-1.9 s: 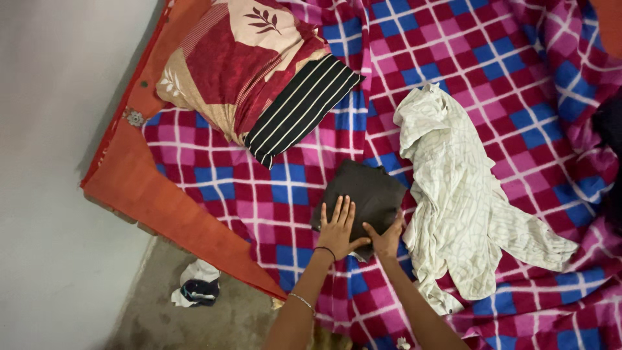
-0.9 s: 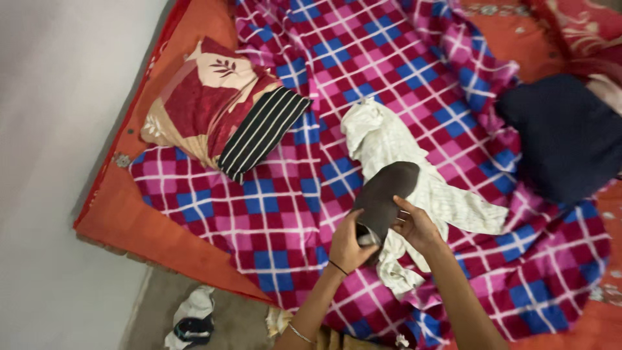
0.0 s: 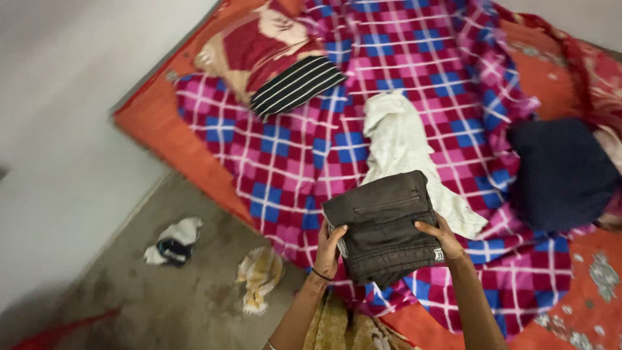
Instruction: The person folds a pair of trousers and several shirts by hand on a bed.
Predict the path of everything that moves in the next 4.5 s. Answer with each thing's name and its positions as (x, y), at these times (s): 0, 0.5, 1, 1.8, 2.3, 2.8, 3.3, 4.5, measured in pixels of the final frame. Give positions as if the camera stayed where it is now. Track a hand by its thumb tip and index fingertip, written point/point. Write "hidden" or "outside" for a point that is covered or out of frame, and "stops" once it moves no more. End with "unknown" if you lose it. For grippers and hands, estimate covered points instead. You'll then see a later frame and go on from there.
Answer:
folded dark grey trousers: (385, 227) (306, 237) (195, 291) outside outside outside outside outside
left hand: (345, 226)/(340, 209) (277, 276)/(253, 246) outside/(144, 336) outside outside outside outside outside
right hand: (416, 223)/(413, 210) (330, 222)/(328, 208) (199, 269)/(199, 256) outside/(25, 341) outside outside outside outside

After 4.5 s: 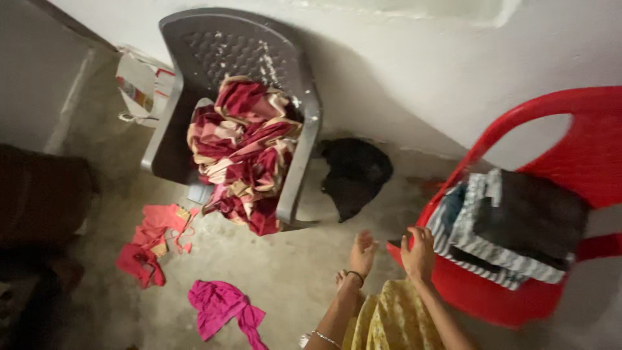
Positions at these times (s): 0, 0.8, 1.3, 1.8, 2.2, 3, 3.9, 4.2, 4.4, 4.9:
dark patterned short-sleeve shirt: (355, 175) (355, 175) (356, 173) (347, 173) (345, 193) (260, 271) outside outside outside outside
left hand: (377, 239)/(369, 227) (363, 212)/(359, 206) (370, 193)/(365, 184) (368, 190)/(356, 182) (354, 194)/(355, 196) (283, 264)/(275, 253) outside outside outside outside
right hand: (405, 236)/(410, 229) (372, 196)/(370, 185) (374, 195)/(373, 184) (361, 190)/(363, 189) (359, 204)/(360, 178) (256, 285)/(240, 267) outside outside outside outside

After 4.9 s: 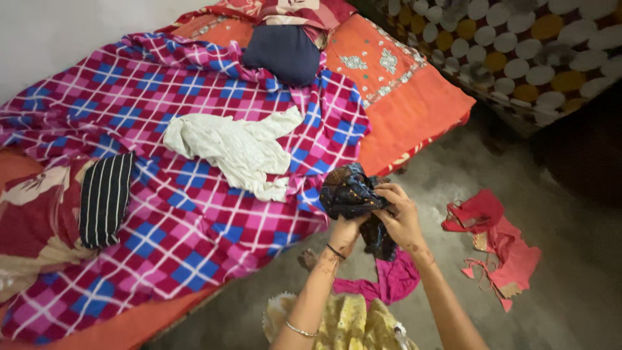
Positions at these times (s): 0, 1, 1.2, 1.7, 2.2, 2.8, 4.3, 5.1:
dark patterned short-sleeve shirt: (355, 199) (280, 115) (289, 134) (291, 149) (291, 153) (306, 132) (312, 120) (320, 123)
left hand: (369, 212)/(367, 197) (269, 139)/(266, 136) (283, 165)/(274, 174) (320, 139)/(310, 135) (323, 123)/(316, 118) (338, 98)/(332, 93) (283, 162)/(284, 163) (293, 165)/(290, 157)
right hand: (372, 209)/(372, 192) (301, 124)/(287, 109) (314, 147)/(304, 140) (340, 136)/(348, 118) (348, 140)/(350, 143) (372, 107)/(377, 98) (306, 141)/(295, 138) (313, 143)/(314, 139)

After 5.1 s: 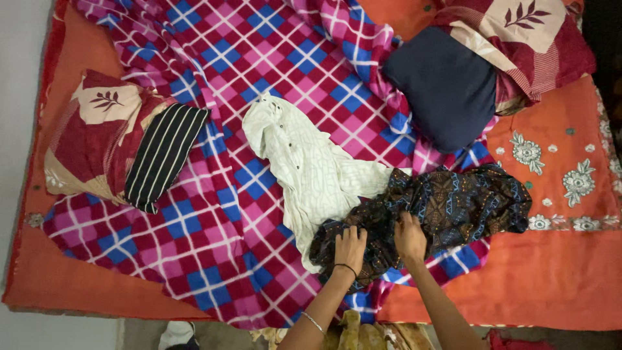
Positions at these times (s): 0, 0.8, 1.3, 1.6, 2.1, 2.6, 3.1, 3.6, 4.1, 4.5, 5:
dark patterned short-sleeve shirt: (423, 216) (415, 219) (382, 191) (380, 189) (377, 188) (367, 188) (369, 190) (370, 189) (375, 186) (388, 185) (391, 177)
left hand: (359, 242)/(362, 229) (319, 205)/(317, 197) (291, 170)/(281, 159) (318, 216)/(307, 214) (307, 218)/(304, 215) (296, 231)/(282, 224) (406, 228)/(398, 215) (464, 206)/(458, 193) (467, 187)/(466, 170) (480, 175)/(489, 170) (523, 121)/(528, 113)
right hand: (397, 224)/(402, 218) (389, 170)/(388, 171) (343, 161)/(348, 152) (326, 231)/(333, 214) (315, 231)/(317, 225) (327, 232)/(330, 230) (434, 217)/(438, 210) (473, 188)/(482, 177) (462, 186)/(461, 180) (475, 194)/(480, 171) (496, 173)/(491, 168)

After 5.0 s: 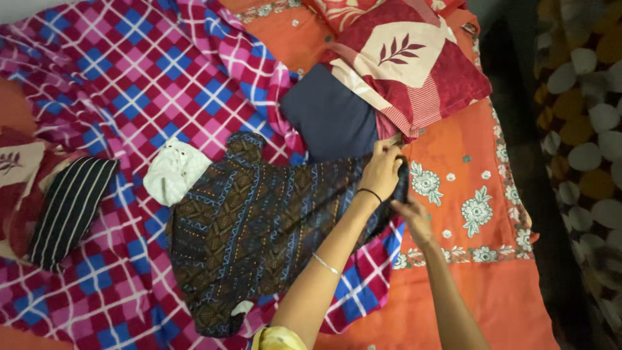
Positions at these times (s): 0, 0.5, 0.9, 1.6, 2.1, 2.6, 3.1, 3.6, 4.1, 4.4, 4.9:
left hand: (396, 162)/(399, 154) (369, 249)/(366, 240) (353, 238)/(350, 227) (340, 239)/(334, 231) (357, 271)/(359, 257) (382, 244)/(378, 235) (372, 231)/(372, 222) (395, 223)/(401, 215) (387, 234)/(386, 220) (380, 233)/(374, 230) (370, 220)/(367, 223)
right hand: (397, 206)/(395, 200) (371, 238)/(377, 235) (380, 226)/(377, 223) (377, 267)/(382, 262) (389, 257)/(389, 256) (371, 261)/(374, 260) (380, 215)/(384, 216) (407, 208)/(409, 208) (390, 233)/(392, 231) (394, 228)/(394, 221) (397, 220)/(401, 219)

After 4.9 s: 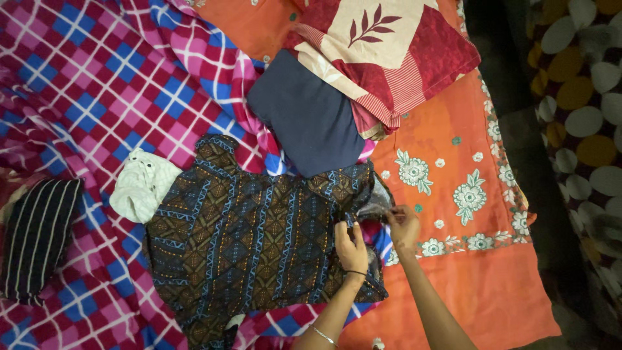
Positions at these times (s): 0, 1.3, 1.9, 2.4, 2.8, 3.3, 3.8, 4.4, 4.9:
left hand: (355, 223)/(352, 225) (402, 257)/(399, 232) (382, 238)/(381, 230) (373, 196)/(370, 180) (352, 179)/(345, 165) (338, 166)/(336, 166) (346, 177)/(344, 158) (365, 272)/(362, 248) (369, 282)/(371, 261)
right hand: (386, 213)/(391, 211) (399, 221)/(400, 214) (399, 223)/(400, 217) (373, 182)/(375, 177) (378, 160)/(375, 163) (381, 154)/(380, 156) (375, 174)/(385, 154) (377, 253)/(388, 239) (378, 279)/(384, 273)

